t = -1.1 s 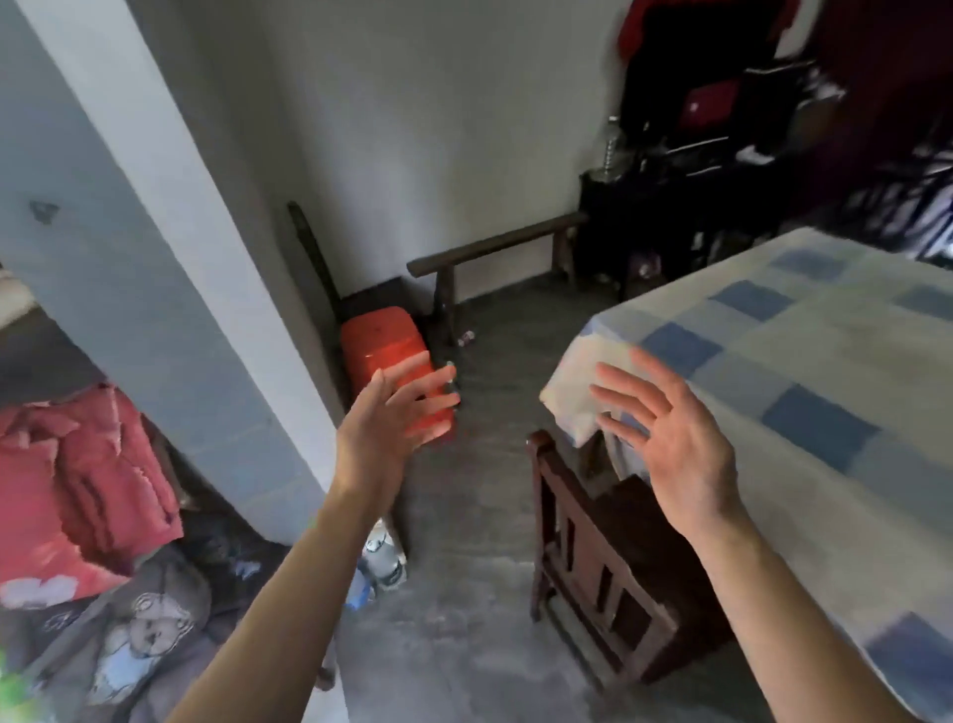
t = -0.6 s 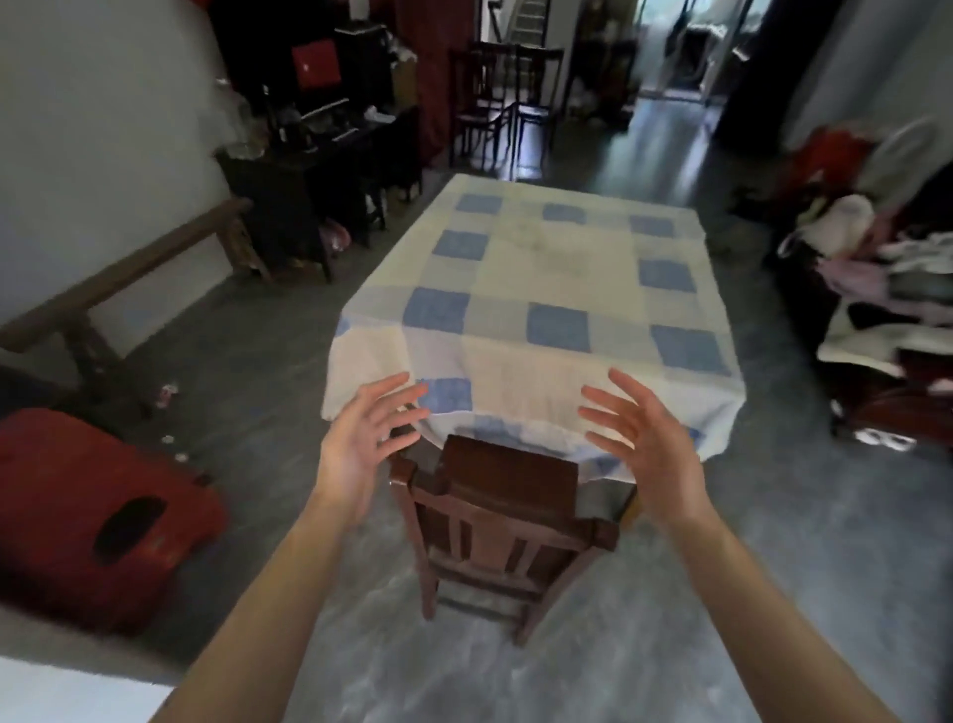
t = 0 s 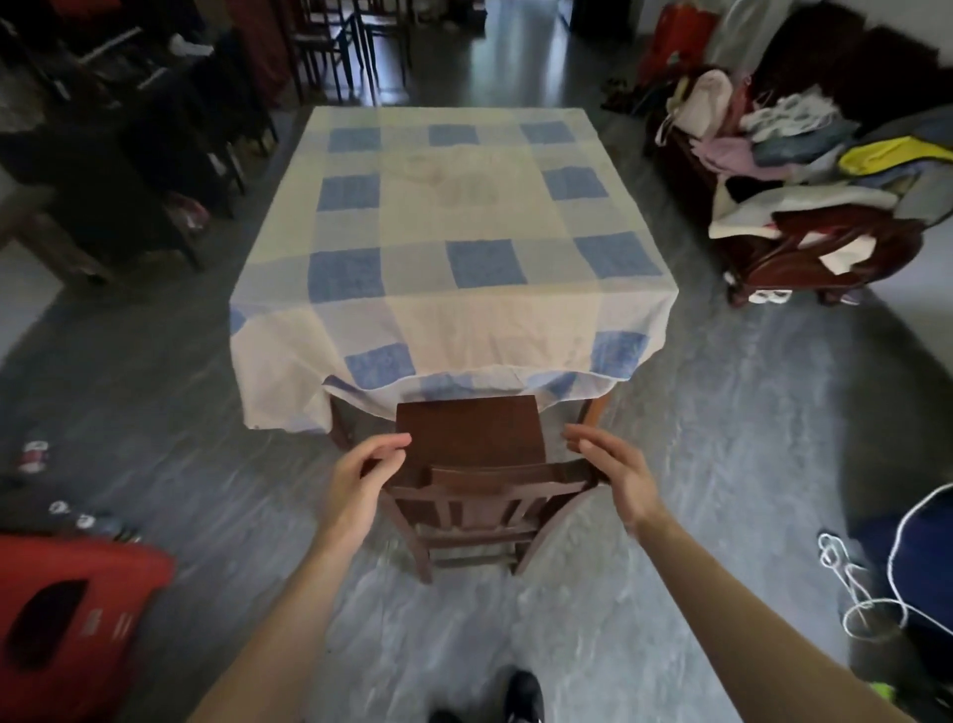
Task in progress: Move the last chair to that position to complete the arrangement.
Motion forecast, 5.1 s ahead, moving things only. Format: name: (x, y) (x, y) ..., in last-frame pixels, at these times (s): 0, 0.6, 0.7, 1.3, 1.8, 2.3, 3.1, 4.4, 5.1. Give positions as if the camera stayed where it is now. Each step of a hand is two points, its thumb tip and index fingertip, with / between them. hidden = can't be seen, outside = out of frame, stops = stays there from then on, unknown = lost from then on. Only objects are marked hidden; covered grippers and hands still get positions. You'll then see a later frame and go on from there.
dark brown wooden chair: (474, 492) (481, 491) (490, 505) (712, 542) (863, 421) (822, 252) (713, 108) (542, 3) outside
left hand: (403, 458)/(412, 445) (397, 451)/(401, 476) (410, 450)/(417, 470) (709, 384)/(718, 397) (944, 219)/(945, 230) (853, 78)/(862, 80) outside outside outside
right hand: (580, 444)/(567, 431) (594, 435)/(598, 468) (619, 442)/(623, 471) outside outside outside outside outside outside

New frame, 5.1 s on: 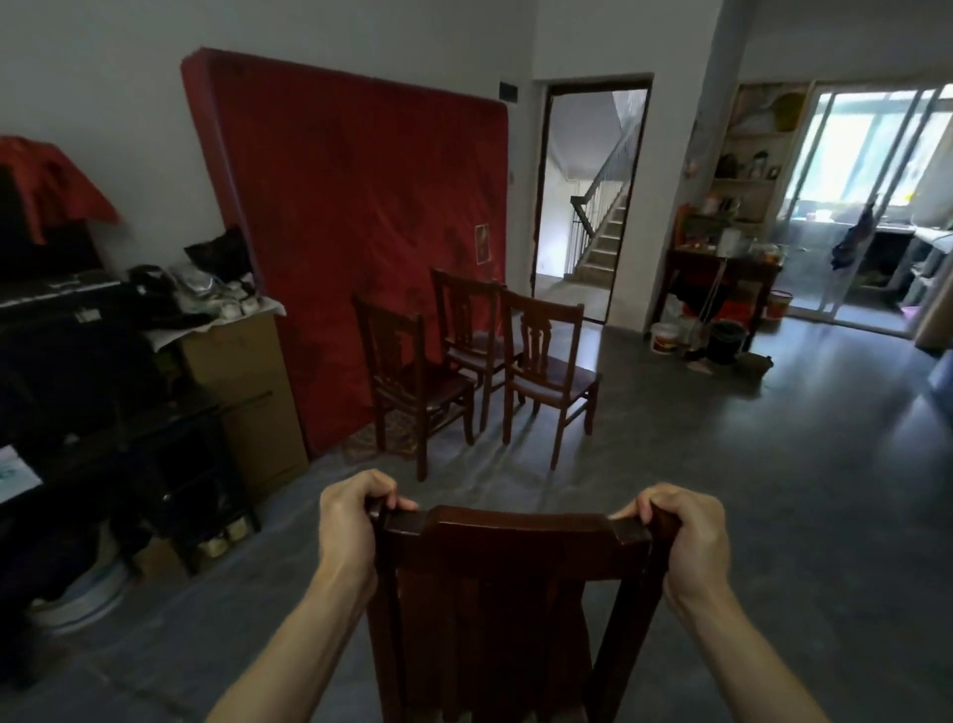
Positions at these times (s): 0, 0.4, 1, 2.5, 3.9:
dark brown wooden chair: (503, 626) (452, 402) (457, 319) (478, 317) (469, 332)
left hand: (387, 484)/(394, 496) (394, 337)/(398, 336) (436, 283)/(436, 286) (470, 299)/(469, 301) (454, 323)/(454, 322)
right hand: (651, 498)/(637, 523) (542, 346)/(532, 357) (521, 304)/(512, 308) (524, 315)/(518, 318) (509, 339)/(502, 340)

